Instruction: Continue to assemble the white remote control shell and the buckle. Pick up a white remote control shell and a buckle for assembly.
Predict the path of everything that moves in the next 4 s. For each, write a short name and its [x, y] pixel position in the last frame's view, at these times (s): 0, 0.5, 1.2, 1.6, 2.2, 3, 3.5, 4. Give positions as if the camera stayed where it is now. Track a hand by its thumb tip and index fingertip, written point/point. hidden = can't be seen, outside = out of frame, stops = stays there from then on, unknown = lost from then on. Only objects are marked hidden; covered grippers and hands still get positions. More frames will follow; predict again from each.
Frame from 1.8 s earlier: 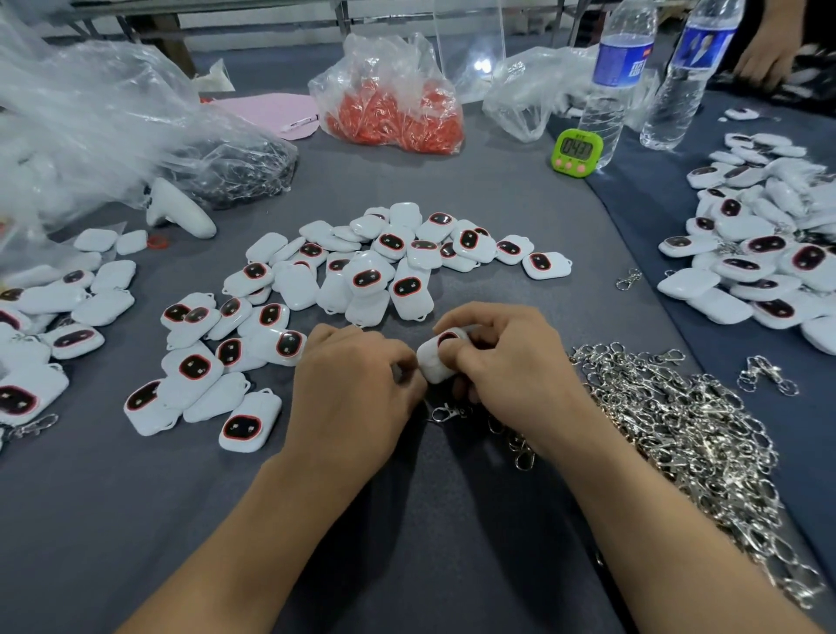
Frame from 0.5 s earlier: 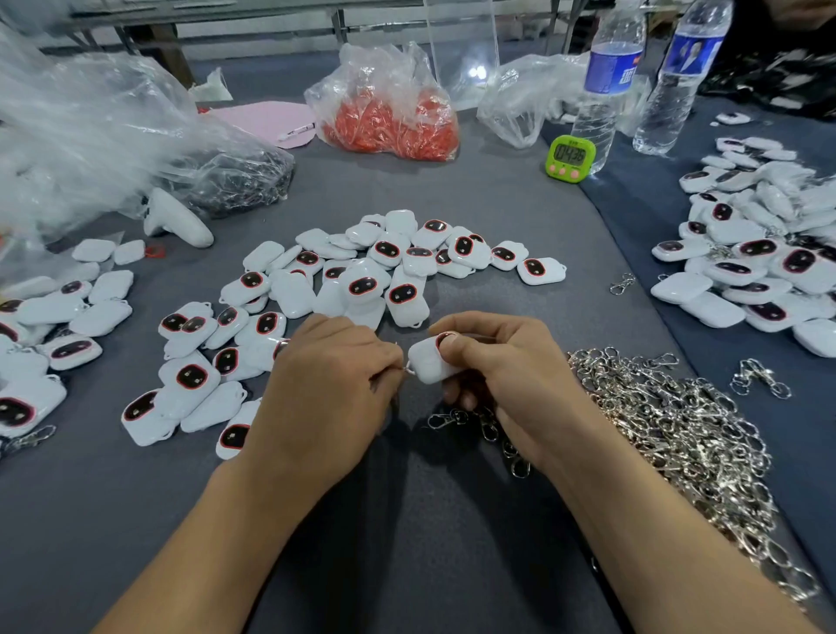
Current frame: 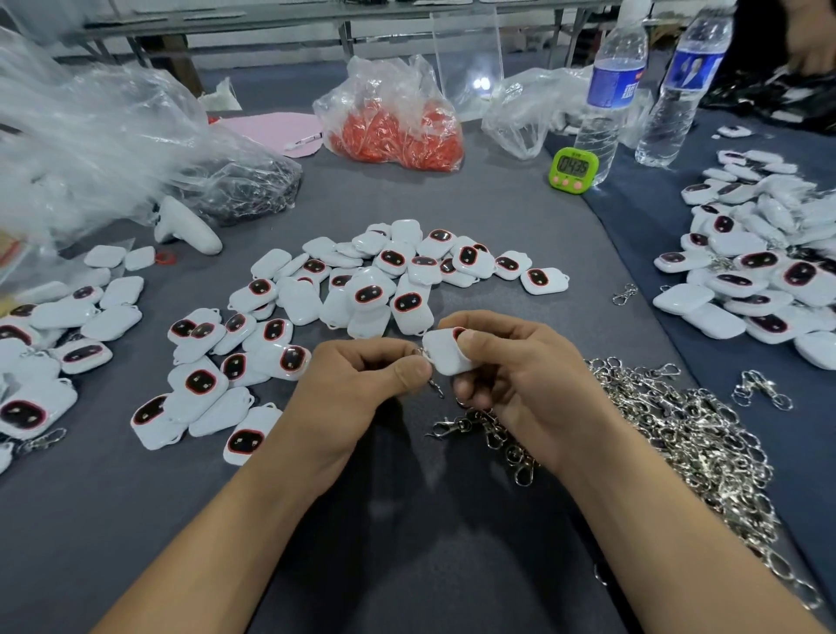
white remote shell: [449, 350] [440, 355] [443, 353] [446, 353] [481, 353] hidden hidden hidden
white remote shell: [545, 281] [545, 281] [545, 281] [545, 281] [545, 281] [512, 307] [447, 362] [426, 398]
metal swivel buckle: [432, 379] [411, 365] [413, 367] [419, 374] [461, 385] hidden hidden hidden
metal swivel buckle: [448, 427] [448, 427] [448, 427] [448, 427] [448, 427] [463, 392] [414, 370] [405, 358]
left hand: [436, 369]/[438, 371] [410, 367]/[410, 372] [415, 369]/[410, 385] [423, 374]/[418, 394] [445, 371]/[442, 359] [455, 396]/[461, 379] [400, 347]/[408, 348] [396, 351]/[406, 350]
right hand: [451, 345]/[437, 338] [447, 344]/[433, 339] [452, 343]/[435, 335] [452, 343]/[435, 333] [481, 347]/[455, 329] [506, 331]/[511, 272] [490, 360]/[448, 329] [413, 367]/[403, 348]

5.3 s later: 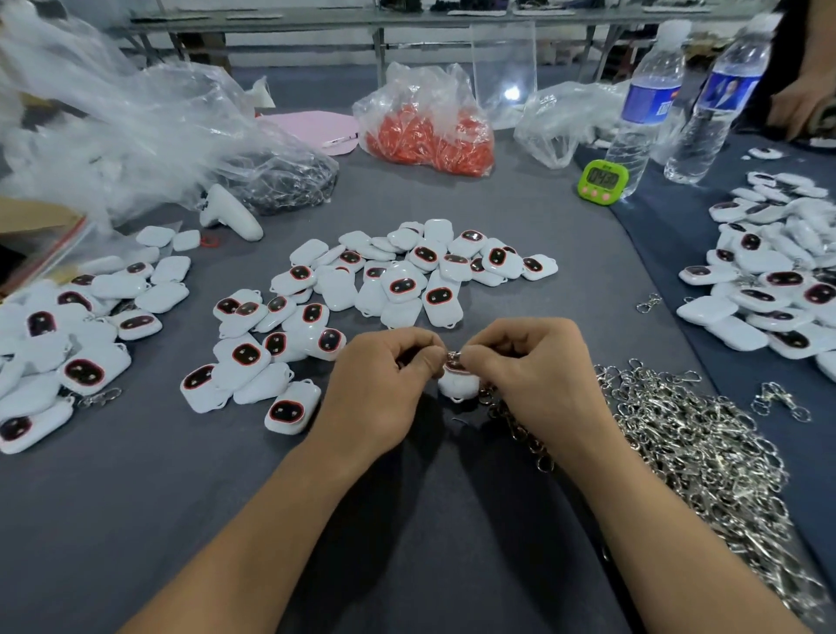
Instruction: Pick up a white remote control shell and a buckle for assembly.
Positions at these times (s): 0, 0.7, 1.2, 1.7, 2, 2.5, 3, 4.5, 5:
white remote shell: [458, 379] [458, 379] [458, 379] [458, 379] [458, 379] [458, 379] [459, 374] [478, 362] [491, 349]
metal swivel buckle: [452, 357] [461, 347] [454, 358] [452, 369] [458, 365] [457, 370] [407, 338] hidden [470, 378]
left hand: [440, 348]/[449, 361] [449, 347]/[456, 338] [451, 348]/[458, 343] [445, 359]/[457, 345] [454, 355]/[460, 344] [450, 377]/[462, 364] [406, 349]/[408, 348] [459, 375]/[452, 367] [469, 347]/[470, 359]
right hand: [461, 354]/[462, 361] [482, 341]/[475, 355] [462, 354]/[455, 352] [458, 363]/[453, 365] [465, 359]/[457, 361] [462, 363]/[453, 363] [463, 363]/[457, 325] [473, 367]/[463, 352] [486, 354]/[478, 346]

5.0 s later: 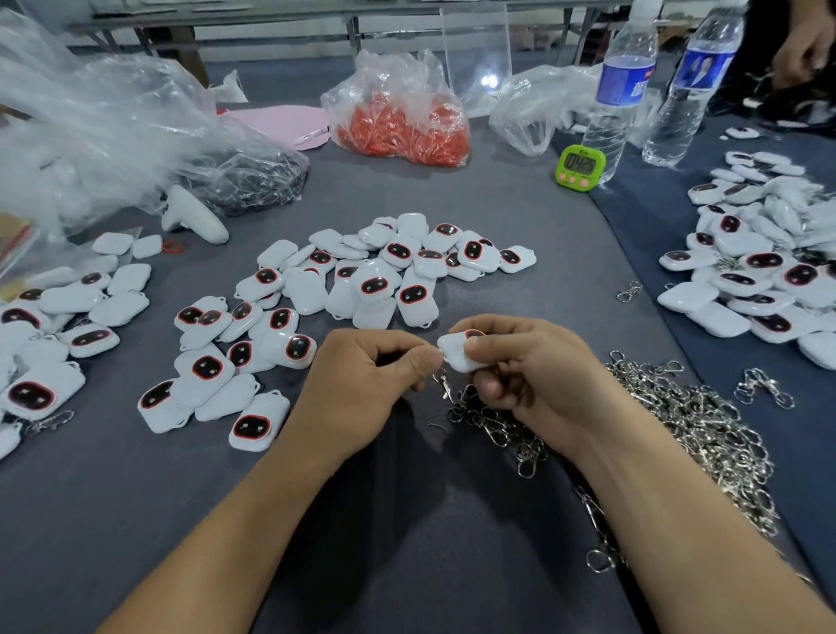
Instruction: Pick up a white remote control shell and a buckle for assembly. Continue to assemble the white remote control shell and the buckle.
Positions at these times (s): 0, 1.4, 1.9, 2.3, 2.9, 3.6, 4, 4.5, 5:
white remote shell: [464, 350] [452, 332] [458, 332] [459, 336] [452, 337] [669, 234] stops
white remote shell: [417, 303] [417, 303] [417, 303] [417, 303] [417, 303] [417, 303] [417, 303] [442, 305] [460, 341]
metal swivel buckle: [443, 383] [425, 350] [429, 352] [433, 365] [433, 370] hidden hidden hidden hidden
metal swivel buckle: [460, 408] [460, 408] [460, 408] [460, 408] [460, 408] [460, 408] [449, 394] [437, 378] [424, 368]
left hand: [442, 349]/[443, 362] [426, 345]/[440, 366] [436, 354]/[436, 359] [438, 369]/[417, 394] [445, 353]/[429, 388] [419, 349]/[411, 323] [478, 421]/[468, 393] [434, 350]/[433, 357] [408, 362]/[425, 340]
right hand: [461, 355]/[451, 347] [450, 340]/[442, 318] [460, 338]/[450, 315] [454, 344]/[441, 323] [462, 341]/[444, 325] [648, 246]/[604, 259] [438, 338]/[402, 302] [447, 345]/[427, 289] [470, 351]/[439, 331]

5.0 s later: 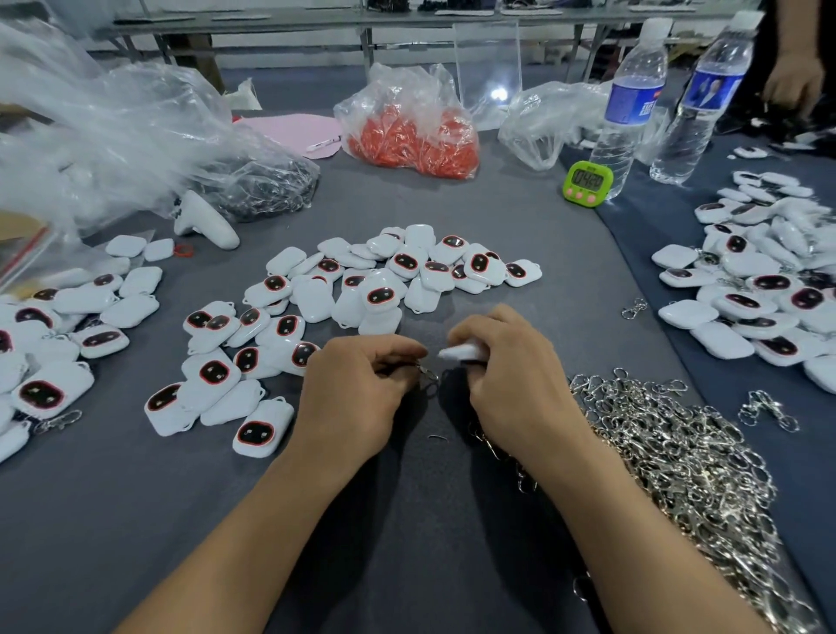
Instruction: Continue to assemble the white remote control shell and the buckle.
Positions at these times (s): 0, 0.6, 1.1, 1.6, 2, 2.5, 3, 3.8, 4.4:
white remote shell: [464, 353] [465, 354] [483, 348] [476, 361] [494, 348] [485, 349] [474, 350] [454, 365] [455, 373]
metal swivel buckle: [427, 379] [429, 360] [438, 365] [430, 374] [445, 367] [440, 372] [428, 370] hidden hidden
left hand: [412, 373]/[430, 351] [417, 369]/[434, 330] [420, 360]/[436, 351] [421, 368]/[442, 352] [438, 370]/[450, 350] [430, 371]/[441, 365] [417, 367]/[427, 371] [432, 394]/[439, 382] [433, 385]/[432, 382]
right hand: [473, 363]/[443, 343] [430, 370]/[429, 354] [447, 374]/[447, 368] [437, 366]/[433, 365] [450, 350]/[448, 349] [442, 355]/[440, 359] [433, 364]/[430, 365] [451, 363]/[447, 349] [450, 371]/[438, 360]

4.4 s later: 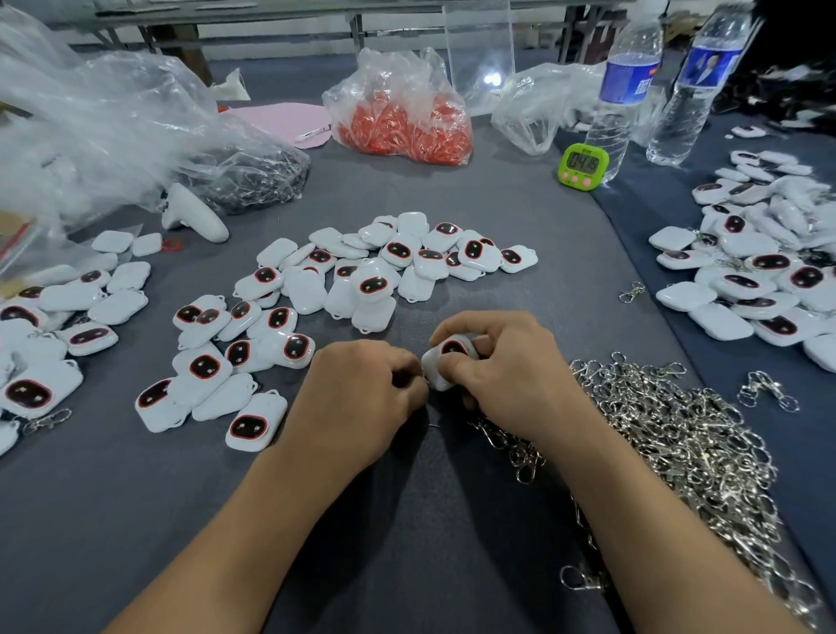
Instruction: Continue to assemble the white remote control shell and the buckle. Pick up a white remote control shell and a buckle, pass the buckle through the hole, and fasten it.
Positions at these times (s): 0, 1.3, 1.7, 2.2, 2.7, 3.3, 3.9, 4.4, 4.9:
white remote shell: [449, 361] [460, 334] [455, 332] [448, 334] [456, 332] [458, 348] [789, 234] hidden hidden
metal swivel buckle: hidden [431, 348] [425, 375] [422, 354] [431, 346] [427, 361] hidden hidden hidden
metal swivel buckle: hidden hidden hidden hidden hidden [487, 426] [487, 426] [475, 405] [411, 382]
left hand: [428, 375]/[427, 371] [436, 350]/[441, 359] [436, 343]/[448, 352] [421, 355]/[421, 372] [434, 345]/[432, 376] [437, 358]/[422, 387] [431, 354]/[421, 338] [462, 394]/[471, 385] [405, 364]/[418, 345]
right hand: [445, 359]/[432, 349] [458, 328]/[445, 310] [458, 324]/[443, 310] [452, 328]/[439, 309] [459, 324]/[445, 308] [454, 346]/[446, 334] [620, 270]/[601, 245] [457, 333]/[446, 281] [433, 314]/[420, 269]

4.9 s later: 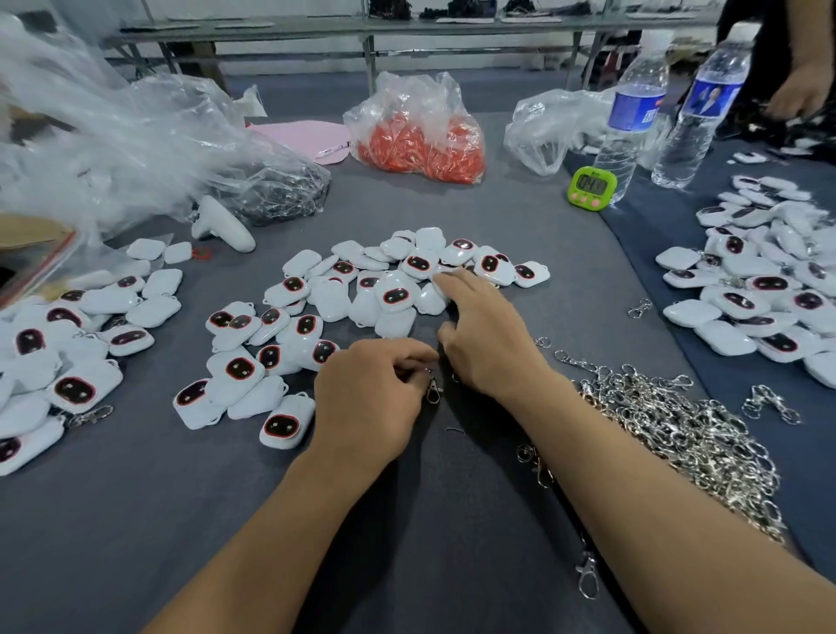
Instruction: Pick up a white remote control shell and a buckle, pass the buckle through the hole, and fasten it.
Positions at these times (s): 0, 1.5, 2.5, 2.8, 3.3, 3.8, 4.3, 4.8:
white remote shell: [445, 280] [501, 356] [506, 354] [505, 359] [534, 371] [481, 358] [473, 367] [477, 366]
metal swivel buckle: [432, 387] [446, 377] [456, 371] [454, 383] [444, 385] hidden hidden hidden
left hand: [427, 370]/[440, 352] [442, 361]/[452, 330] [449, 372]/[464, 363] [448, 382]/[457, 382] [441, 399]/[437, 396] [448, 390]/[447, 382] [448, 392]/[454, 379] [446, 396]/[459, 381]
right hand: [451, 324]/[439, 282] [451, 355]/[449, 352] [457, 360]/[451, 360] [456, 368]/[450, 372] [514, 381]/[494, 386] [464, 363]/[461, 342] [452, 368]/[449, 354] [464, 370]/[455, 357]

